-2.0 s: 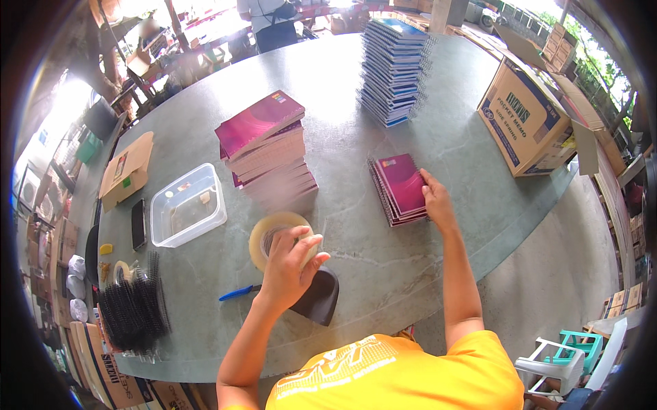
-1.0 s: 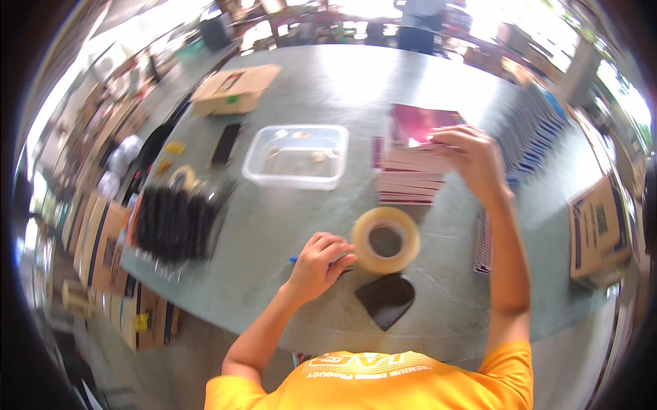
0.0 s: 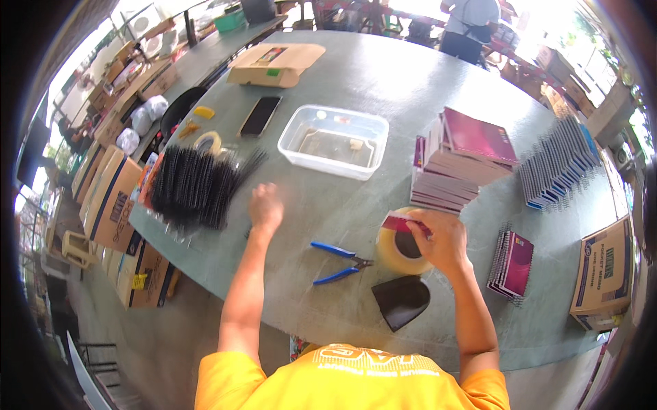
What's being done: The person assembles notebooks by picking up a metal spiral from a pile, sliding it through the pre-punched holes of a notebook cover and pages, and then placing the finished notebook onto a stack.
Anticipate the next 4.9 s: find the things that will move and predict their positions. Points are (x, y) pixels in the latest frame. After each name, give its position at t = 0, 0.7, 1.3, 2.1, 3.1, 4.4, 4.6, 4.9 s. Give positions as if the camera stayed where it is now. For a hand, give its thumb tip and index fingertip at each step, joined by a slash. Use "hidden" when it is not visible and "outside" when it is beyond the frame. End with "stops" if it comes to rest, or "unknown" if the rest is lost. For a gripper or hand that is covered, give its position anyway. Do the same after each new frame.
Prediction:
magenta notebook: (408, 224) (404, 227) (397, 226) (398, 224) (421, 232) (427, 234) (431, 234) (437, 234)
black spiral coil: (254, 223) (371, 214) (370, 212) (368, 213) (370, 216) (372, 193) (372, 190) (355, 193)
black rubber pad: (401, 300) (401, 300) (401, 300) (401, 300) (408, 310) (412, 225) (417, 245) (432, 234)
left hand: (281, 196)/(273, 192) (366, 224)/(367, 213) (376, 209)/(373, 207) (375, 223)/(372, 211) (404, 309)/(411, 280) (397, 217)/(411, 200) (403, 226)/(417, 213) (417, 223)/(432, 209)
right hand: (411, 224)/(409, 218) (408, 224)/(407, 220) (401, 223)/(398, 218) (395, 223)/(394, 215) (387, 216)/(386, 206) (428, 242)/(426, 226) stops

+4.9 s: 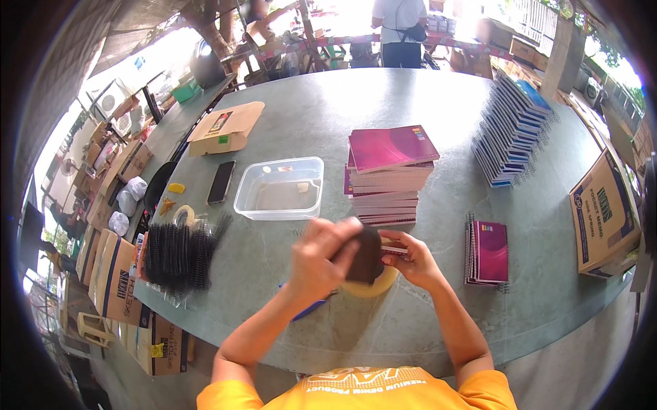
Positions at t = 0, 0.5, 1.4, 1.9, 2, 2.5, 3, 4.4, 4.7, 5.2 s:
magenta notebook: (390, 249) (394, 251) (378, 252) (386, 253) (369, 250) (341, 246) (457, 231) (490, 250) stops
magenta notebook: (392, 147) (392, 147) (392, 147) (392, 147) (392, 147) (392, 147) (392, 147) (373, 252) (358, 250) (349, 253)
black spiral coil: (300, 234) (328, 237) (380, 242) (355, 241) (351, 241) (333, 238) (455, 225) (475, 250) stops
black rubber pad: (362, 254) (368, 252) (377, 318) stops
left hand: (352, 247)/(359, 231) (362, 248)/(364, 230) (370, 253)/(366, 240) (388, 253)/(388, 240) (395, 252)/(397, 239) (395, 257)/(399, 249) (400, 254)/(401, 234) (299, 247)/(295, 239) (221, 265)/(213, 264) (218, 261)/(212, 268)
right hand: (381, 257)/(375, 242) (384, 256)/(376, 247) (389, 251)/(383, 241) (390, 255)/(387, 250) (393, 256)/(389, 252) (393, 259)/(389, 254) (471, 259)/(470, 238) (376, 260)/(377, 249) (360, 251)/(370, 244) (348, 254)/(350, 244)

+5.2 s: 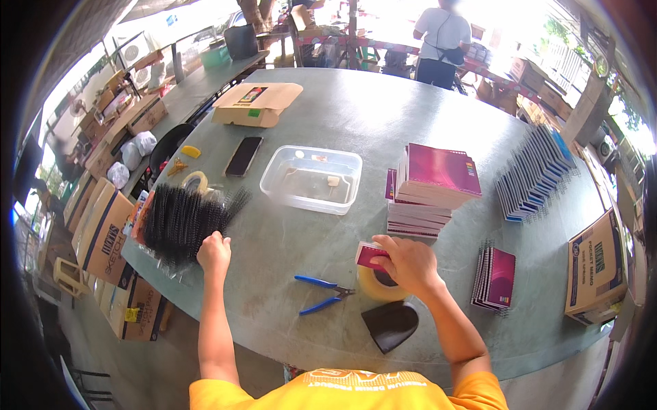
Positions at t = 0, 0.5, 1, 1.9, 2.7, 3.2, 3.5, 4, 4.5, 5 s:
magenta notebook: (376, 256) (377, 263) (381, 258) (378, 252) (374, 254) (375, 253) (373, 251) (393, 251) (396, 252) (396, 257)
black spiral coil: (219, 228) (249, 247) (280, 248) (352, 253) (325, 260) (353, 248) (347, 245) (350, 240) (346, 246) (357, 243)
left hand: (226, 238)/(218, 244) (245, 235)/(232, 238) (275, 267)/(263, 264) (348, 255)/(354, 255) (318, 237)/(304, 231) (340, 264)/(356, 244) (346, 265)/(353, 236) (340, 245)/(343, 241) (354, 248)/(351, 243) (357, 244)/(354, 236)
right hand: (375, 257)/(379, 248) (379, 258)/(374, 249) (387, 256)/(380, 248) (380, 246)/(378, 241) (374, 249)/(371, 243) (373, 246)/(375, 240) (371, 246)/(374, 240) (363, 251)/(369, 240) (363, 251)/(377, 249) (368, 249)/(369, 240)

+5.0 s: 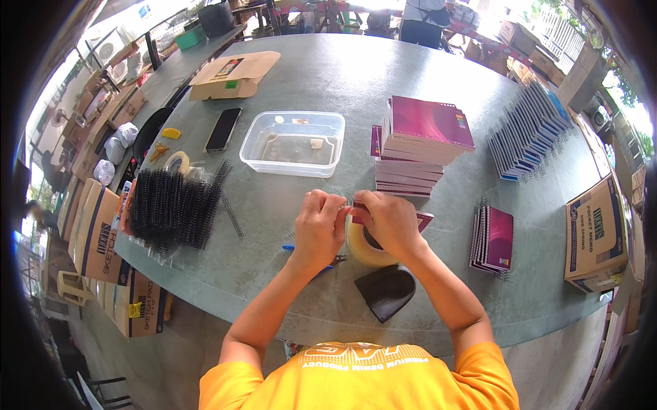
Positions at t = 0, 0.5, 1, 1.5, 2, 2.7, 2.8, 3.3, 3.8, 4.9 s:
magenta notebook: (388, 218) (388, 218) (388, 216) (378, 214) (373, 216) (382, 219) (383, 217) (388, 221) (394, 220) (397, 221)
black spiral coil: (344, 205) (345, 210) (338, 206) (322, 218) (345, 208) (388, 211) (385, 208) (398, 212) (417, 216) (425, 217)
black rubber pad: (385, 291) (385, 291) (385, 291) (393, 305) (346, 276) (350, 204) (364, 248) (380, 245) (389, 249) (380, 298)
left hand: (344, 206)/(340, 198) (338, 217)/(336, 204) (338, 209)/(333, 202) (390, 300)/(395, 273) (344, 259)/(356, 246) (344, 203)/(348, 184) (360, 230)/(371, 215) (362, 227)/(377, 214) (381, 223)/(394, 210) (411, 227)/(419, 210)
right hand: (357, 211)/(357, 201) (368, 214)/(368, 205) (360, 209)/(361, 200) (393, 219)/(393, 203) (387, 225)/(384, 210) (391, 226)/(391, 210) (388, 227)/(386, 210) (386, 233)/(381, 216) (389, 230)/(380, 216) (396, 229)/(389, 225)

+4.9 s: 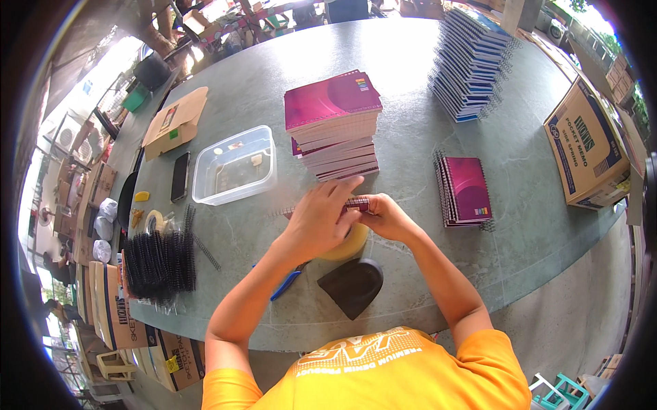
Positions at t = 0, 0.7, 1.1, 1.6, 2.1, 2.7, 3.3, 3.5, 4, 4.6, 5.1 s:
magenta notebook: (347, 207) (361, 218) (462, 163) (460, 185) (471, 187) stops
magenta notebook: (331, 98) (331, 98) (331, 98) (331, 98) (331, 98) (321, 189) (313, 210) (311, 213) (316, 215) (306, 221) (306, 220)
black spiral coil: (334, 205) (296, 221) (461, 158) (440, 183) (456, 189) stops
black spiral coil: hidden hidden hidden hidden hidden (198, 220) (195, 233) (213, 242) (221, 268) (228, 241) (276, 228)
left hand: (354, 212)/(356, 192) (365, 221)/(367, 199) (440, 181)/(448, 165) (468, 259)/(489, 235) outside (217, 222)/(205, 232) (202, 234)/(197, 239) (219, 241)/(212, 248) (215, 241)/(221, 248) (232, 238)/(225, 228) (282, 225)/(281, 224)
right hand: (348, 216)/(339, 214) (362, 225)/(353, 216) (478, 167)/(477, 151) (477, 192)/(480, 174) (337, 142)/(327, 111) (335, 182)/(327, 177) (320, 202)/(314, 194) (318, 203)/(312, 197) (322, 206)/(318, 198) (312, 215)/(308, 209) (309, 215)/(299, 208)

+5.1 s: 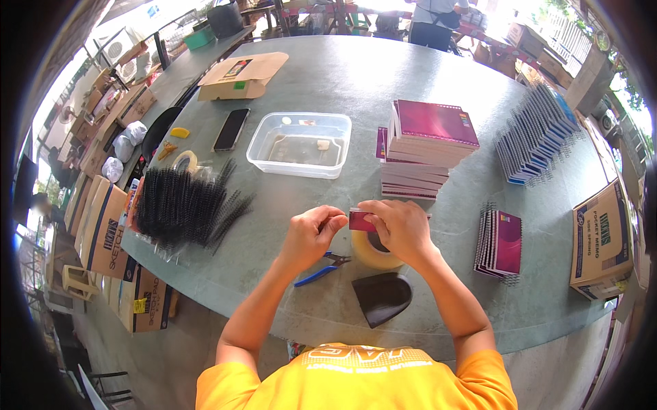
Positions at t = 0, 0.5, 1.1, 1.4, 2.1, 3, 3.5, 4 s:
magenta notebook: (366, 221) (367, 224) (379, 221) (382, 220) (385, 226) (362, 226) (369, 225) (371, 227)
black spiral coil: (334, 218) (340, 214) (335, 213) (335, 209) (321, 223) (342, 214) (353, 203) (335, 210)
black rubber pad: (382, 297) (382, 297) (382, 297) (382, 297) (396, 304) (381, 305) (381, 305) (394, 307)
left hand: (343, 218)/(339, 216) (342, 221)/(337, 209) (336, 217)/(334, 209) (332, 212)/(336, 203) (393, 301)/(388, 284) (342, 219)/(345, 210) (357, 215)/(351, 207) (407, 298)/(406, 277)
right hand: (371, 218)/(363, 208) (365, 223)/(361, 216) (358, 221)/(359, 208) (360, 218)/(360, 207) (350, 224)/(351, 212) (360, 217)/(354, 210) (371, 210)/(369, 199) (376, 211)/(373, 202)

